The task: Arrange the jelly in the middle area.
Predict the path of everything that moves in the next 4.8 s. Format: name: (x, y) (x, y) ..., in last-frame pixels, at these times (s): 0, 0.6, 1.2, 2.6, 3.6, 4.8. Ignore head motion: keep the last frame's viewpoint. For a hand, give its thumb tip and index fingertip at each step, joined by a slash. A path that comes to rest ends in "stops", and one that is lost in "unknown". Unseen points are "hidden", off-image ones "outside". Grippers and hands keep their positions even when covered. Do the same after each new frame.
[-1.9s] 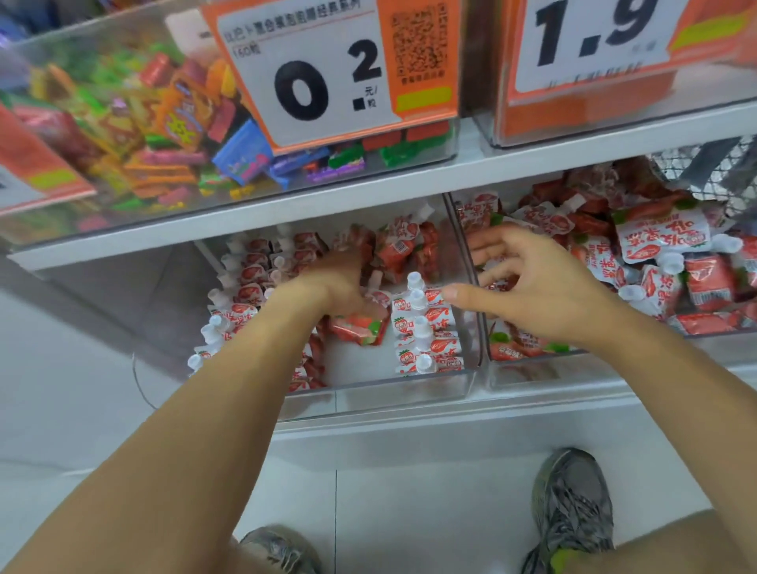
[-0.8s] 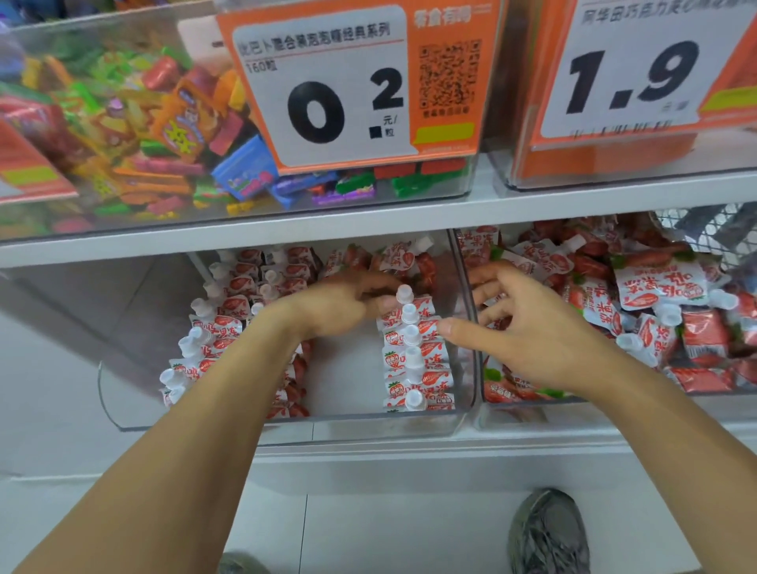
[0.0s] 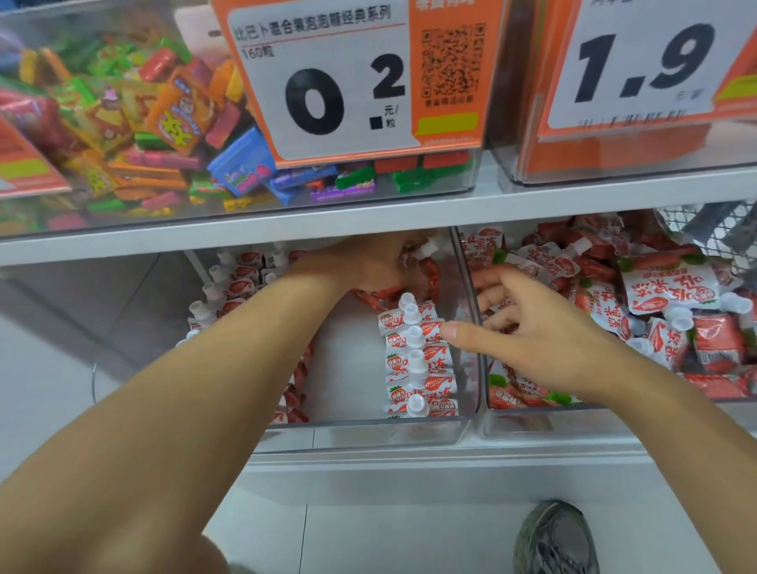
red and white jelly pouch: (413, 257) (354, 293) (347, 360) stops
red and white jelly pouch: (429, 279) (429, 279) (416, 279) hidden hidden (323, 271)
left hand: (426, 281)/(427, 240) (367, 299)/(352, 286) (412, 291)/(417, 262) (422, 288)/(402, 313) (396, 315)/(392, 276) (335, 248)/(323, 230)
right hand: (443, 323)/(461, 275) (441, 322)/(460, 269) (432, 322)/(461, 273) (433, 321)/(455, 274) (384, 276)/(371, 259) (371, 321)/(392, 309)

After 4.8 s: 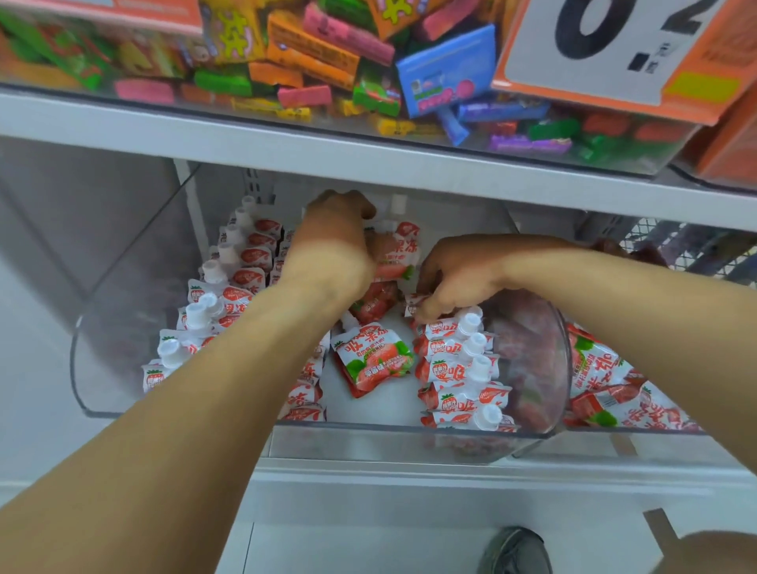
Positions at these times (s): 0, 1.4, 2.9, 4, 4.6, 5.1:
red and white jelly pouch: (371, 355) (371, 355) (371, 355) (398, 311) (414, 223) (431, 236)
red and white jelly pouch: (396, 249) (441, 281) stops
red and white jelly pouch: (374, 302) (374, 302) (434, 270) hidden (427, 261) (427, 261)
left hand: (390, 230)/(374, 208) (416, 284)/(440, 272) (441, 262)/(438, 251) (427, 329)/(416, 270) (420, 213)/(399, 224) (422, 231)/(415, 226)
right hand: (409, 318)/(426, 309) (511, 278)/(505, 255) (504, 267)/(515, 256) (412, 340)/(411, 273) (431, 258)/(427, 236) (444, 275)/(436, 256)

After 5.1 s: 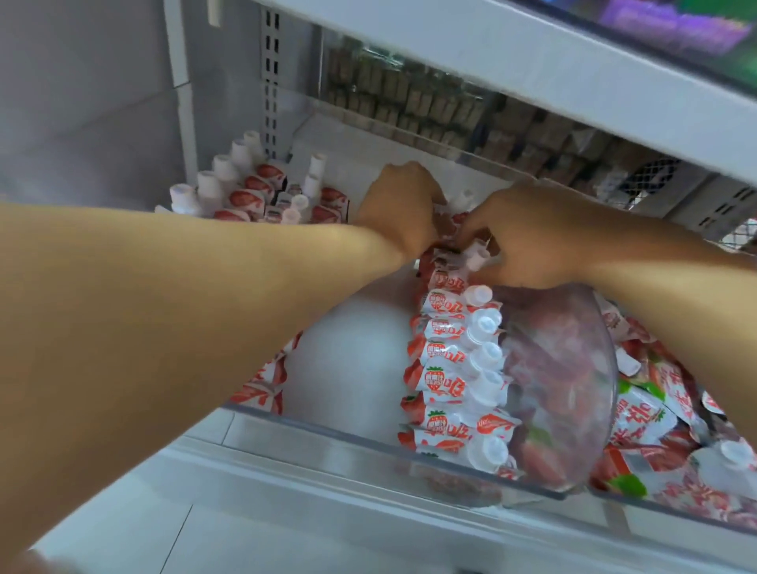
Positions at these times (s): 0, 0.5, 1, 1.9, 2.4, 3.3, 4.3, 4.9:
red and white jelly pouch: (453, 221) (452, 236) (461, 247) (466, 244) (466, 244) hidden hidden hidden
red and white jelly pouch: hidden hidden hidden hidden hidden (704, 477) outside outside
red and white jelly pouch: (735, 383) (735, 383) (735, 383) (735, 383) (735, 383) (735, 383) (735, 383) outside
left hand: (443, 215)/(436, 210) (448, 227)/(451, 226) (438, 235)/(448, 244) (451, 217)/(429, 247) (443, 222)/(425, 244) (651, 485)/(633, 455) outside/(744, 396) outside/(704, 324)
right hand: (459, 269)/(453, 248) (492, 253)/(466, 236) (551, 236)/(537, 215) (545, 233)/(547, 210) (546, 233)/(549, 212) (733, 471)/(743, 475) (652, 468)/(629, 362) outside

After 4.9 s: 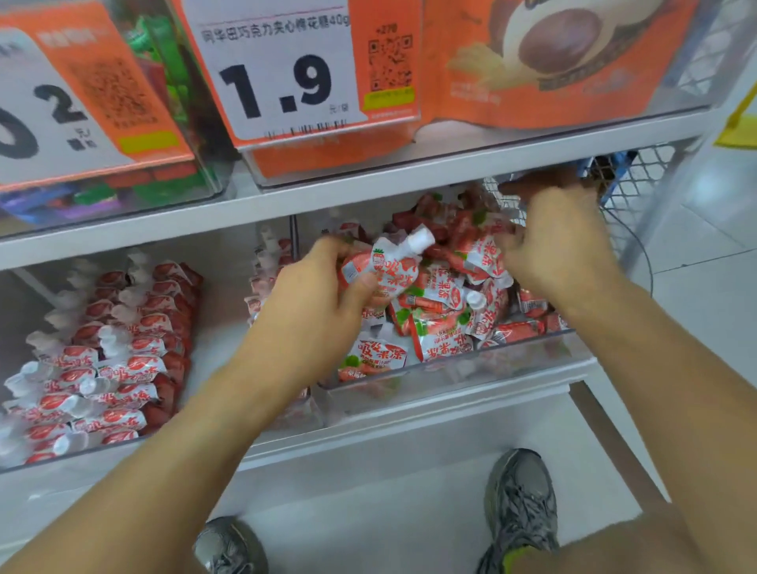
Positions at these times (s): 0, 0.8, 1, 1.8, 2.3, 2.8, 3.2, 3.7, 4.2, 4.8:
red and white jelly pouch: (381, 267) (396, 335) (412, 294) (393, 325) (336, 344) (296, 330) (303, 339) stops
red and white jelly pouch: (440, 333) (454, 319) (450, 321) (364, 361) (355, 368) (350, 362) stops
red and white jelly pouch: hidden hidden hidden hidden (356, 309) (356, 309) (351, 312) (346, 316) (330, 321) hidden
red and white jelly pouch: (355, 266) (355, 266) (355, 266) (355, 266) (355, 266) (355, 266) (355, 266) (345, 283) (344, 299) (338, 317)
left hand: (374, 269)/(361, 254) (385, 364)/(378, 310) (385, 323)/(389, 296) (388, 367)/(367, 354) (361, 386)/(297, 291) (355, 385)/(301, 295) (357, 377)/(304, 295) (364, 370)/(306, 294) (352, 375)/(304, 296) (358, 381)/(306, 296)
right hand: (506, 230)/(533, 244) (453, 319)/(447, 309) (446, 318)/(433, 304) (380, 395)/(365, 338) (355, 412)/(332, 354) (348, 335)/(341, 327) (334, 345)/(342, 307) (339, 346)/(350, 280) (370, 302)/(349, 279) (355, 329)/(338, 302)

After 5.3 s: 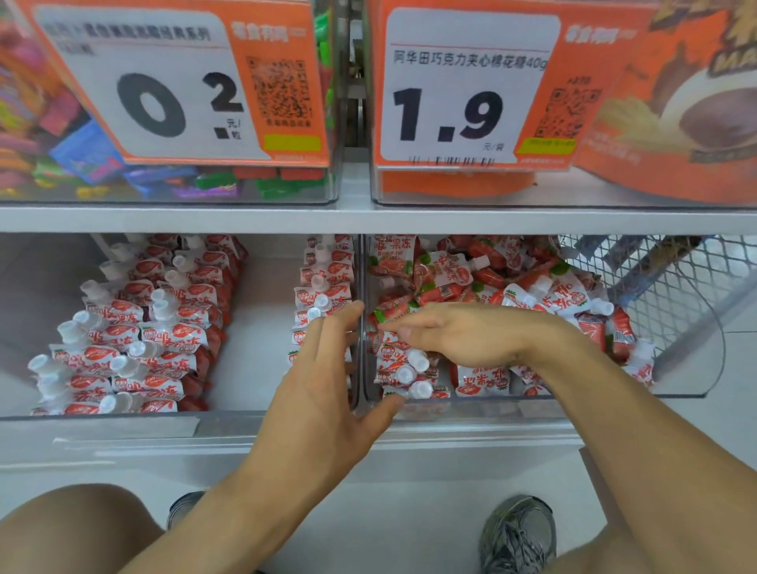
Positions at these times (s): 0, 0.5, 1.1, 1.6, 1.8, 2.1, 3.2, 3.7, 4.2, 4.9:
red and white jelly pouch: (395, 352) (423, 335) (423, 335) (423, 335) (423, 335) (423, 335) (389, 321) (388, 346) (386, 352) (399, 343)
red and white jelly pouch: (445, 275) (395, 309) (390, 299) (418, 280) (426, 303) (401, 294) (394, 299) (394, 299) (394, 299) (397, 324)
right hand: (394, 328)/(378, 323) (394, 327)/(376, 291) (399, 303)/(399, 271) (427, 296)/(413, 251) (419, 319)/(413, 287) (394, 311)/(403, 280) (409, 308)/(405, 281) (381, 341)/(377, 336) (380, 336)/(370, 335) (397, 315)/(395, 314)

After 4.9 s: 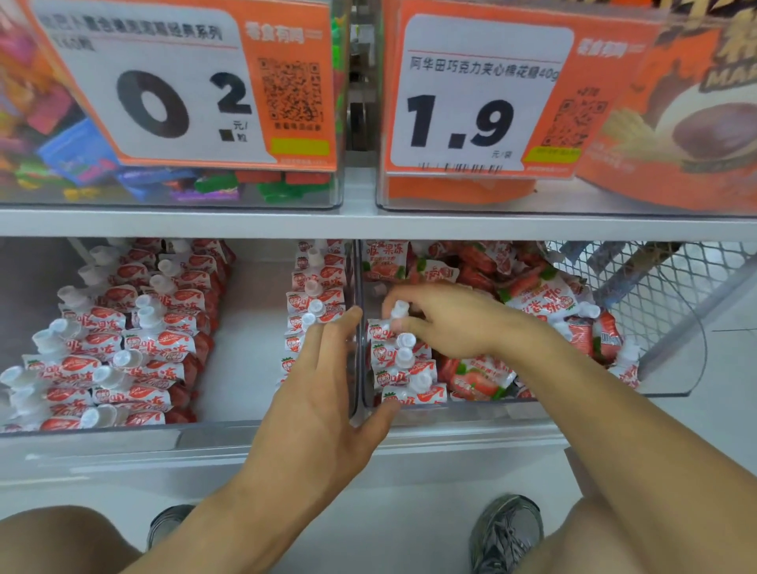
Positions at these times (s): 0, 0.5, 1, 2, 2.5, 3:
red and white jelly pouch: (386, 259) (386, 259) (386, 257) (391, 309) stops
left hand: (406, 405)/(368, 313) (403, 409)/(362, 314) (405, 417)/(369, 321) stops
right hand: (392, 320)/(390, 319) (381, 331)/(375, 311) (376, 271)/(390, 224) (411, 302)/(411, 312) (421, 286)/(394, 279) (455, 247)/(453, 251)

